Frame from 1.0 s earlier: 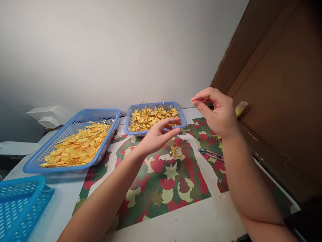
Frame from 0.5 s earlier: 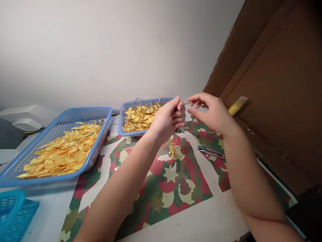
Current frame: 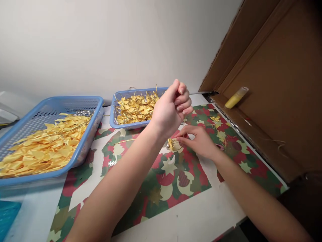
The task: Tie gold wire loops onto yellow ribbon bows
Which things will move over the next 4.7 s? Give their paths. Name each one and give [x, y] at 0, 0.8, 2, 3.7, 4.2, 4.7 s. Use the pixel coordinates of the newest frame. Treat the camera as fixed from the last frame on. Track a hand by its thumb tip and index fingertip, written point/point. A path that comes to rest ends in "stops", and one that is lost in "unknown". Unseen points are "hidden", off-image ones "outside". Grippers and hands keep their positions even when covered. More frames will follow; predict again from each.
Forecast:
thin gold wire strand: [177, 136] [170, 125] [163, 124] [135, 97] [137, 100] [156, 131]
left hand: [178, 79]/[181, 93] [143, 57]/[149, 73] [129, 53]/[136, 67] unknown
right hand: [176, 138]/[175, 140] [176, 145]/[174, 141] [173, 141]/[175, 140] [176, 145]/[175, 148] [173, 142]/[171, 139] [173, 142]/[172, 145]

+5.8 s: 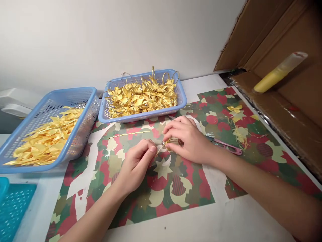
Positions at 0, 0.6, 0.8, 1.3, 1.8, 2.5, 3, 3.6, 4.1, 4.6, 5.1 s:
thin gold wire strand: [173, 141] [173, 148] [173, 149] [174, 143] [146, 165] [147, 171] [147, 171] [150, 165] [150, 165] [164, 144] [174, 140]
left hand: [155, 147]/[153, 160] [162, 148]/[160, 161] [164, 147]/[159, 142] [164, 135]/[161, 138] [164, 135]/[160, 140] [167, 141]/[164, 146] [167, 141]/[164, 147] [164, 136]/[161, 141] [165, 139]/[163, 143] [170, 139]/[166, 143] [170, 142]/[167, 150]
right hand: [166, 143]/[166, 145] [169, 141]/[168, 144] [169, 137]/[169, 142] [173, 129]/[174, 132] [176, 127]/[175, 130] [172, 137]/[175, 142] [173, 135]/[176, 140] [175, 135]/[178, 142] [174, 136]/[178, 143] [173, 135]/[177, 142] [177, 139]/[176, 140]

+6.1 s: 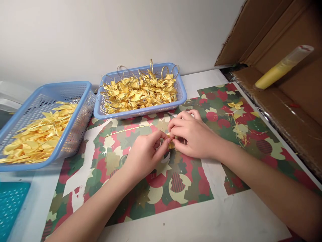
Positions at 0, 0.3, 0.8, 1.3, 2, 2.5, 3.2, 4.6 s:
thin gold wire strand: hidden hidden [167, 146] [161, 141] [124, 160] [124, 161] [124, 162] [122, 164]
left hand: [168, 140]/[167, 144] [166, 141]/[165, 147] [170, 147]/[168, 148] [170, 140]/[167, 148] [170, 140]/[167, 148] [169, 142]/[167, 148] [167, 143]/[167, 148] [165, 141]/[163, 146]

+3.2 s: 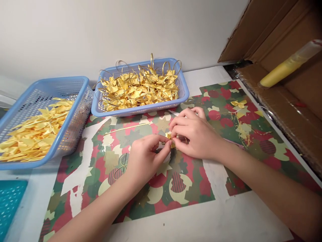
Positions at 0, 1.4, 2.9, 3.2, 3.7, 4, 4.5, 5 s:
yellow ribbon bow with silver bell: [171, 140] [169, 140] [166, 146] [153, 157] [139, 182] [150, 168] [144, 189] [96, 175]
thin gold wire strand: [123, 162] [121, 164] [108, 138] hidden [92, 154] [168, 183] [194, 170] [167, 119]
right hand: [175, 135]/[177, 140] [172, 138]/[174, 143] [162, 145]/[160, 148] [143, 161]/[135, 139] [118, 153]/[139, 161] [156, 144]/[160, 153] [176, 146]/[181, 145] [202, 91]/[201, 100]

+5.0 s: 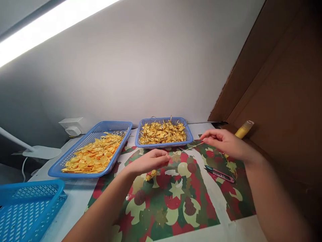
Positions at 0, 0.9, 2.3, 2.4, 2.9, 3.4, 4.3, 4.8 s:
yellow ribbon bow with silver bell: [151, 176] [179, 183] [175, 172] [177, 175] [177, 166] [178, 172] [182, 174] [187, 174]
thin gold wire strand: [187, 149] [183, 159] [195, 155] [197, 153] [199, 148] [206, 146] [207, 147] [211, 150]
left hand: [173, 157]/[165, 166] [189, 171]/[188, 180] [179, 166]/[181, 171] [177, 167]/[181, 171] [171, 164]/[178, 165] [174, 172]/[174, 175] [179, 176]/[179, 178] [181, 166]/[182, 167]
right hand: [202, 139]/[201, 142] [183, 149]/[185, 157] [213, 144]/[217, 153] [217, 140]/[219, 150] [218, 133]/[226, 141] [229, 125]/[235, 132] [223, 124]/[227, 129] [231, 121]/[236, 128]

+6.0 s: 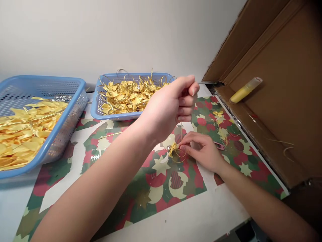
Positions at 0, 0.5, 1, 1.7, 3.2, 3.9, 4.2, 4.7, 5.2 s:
thin gold wire strand: [182, 134] [170, 125] [162, 125] [164, 137] [178, 160] [177, 161] [170, 138] [177, 162] [177, 160]
left hand: [192, 78]/[190, 94] [157, 54]/[156, 67] [144, 41]/[143, 55] [144, 80]/[142, 96] [172, 145]/[167, 153] [165, 132]/[160, 142] [165, 133]/[162, 143] [170, 136]/[165, 148] [173, 141]/[167, 155]
right hand: [180, 146]/[179, 147] [176, 149]/[175, 152] [177, 149]/[175, 149] [172, 150]/[172, 152] [175, 147]/[174, 149] [175, 151]/[174, 151] [177, 150]/[178, 150] [174, 149]/[173, 152] [173, 147]/[173, 151]

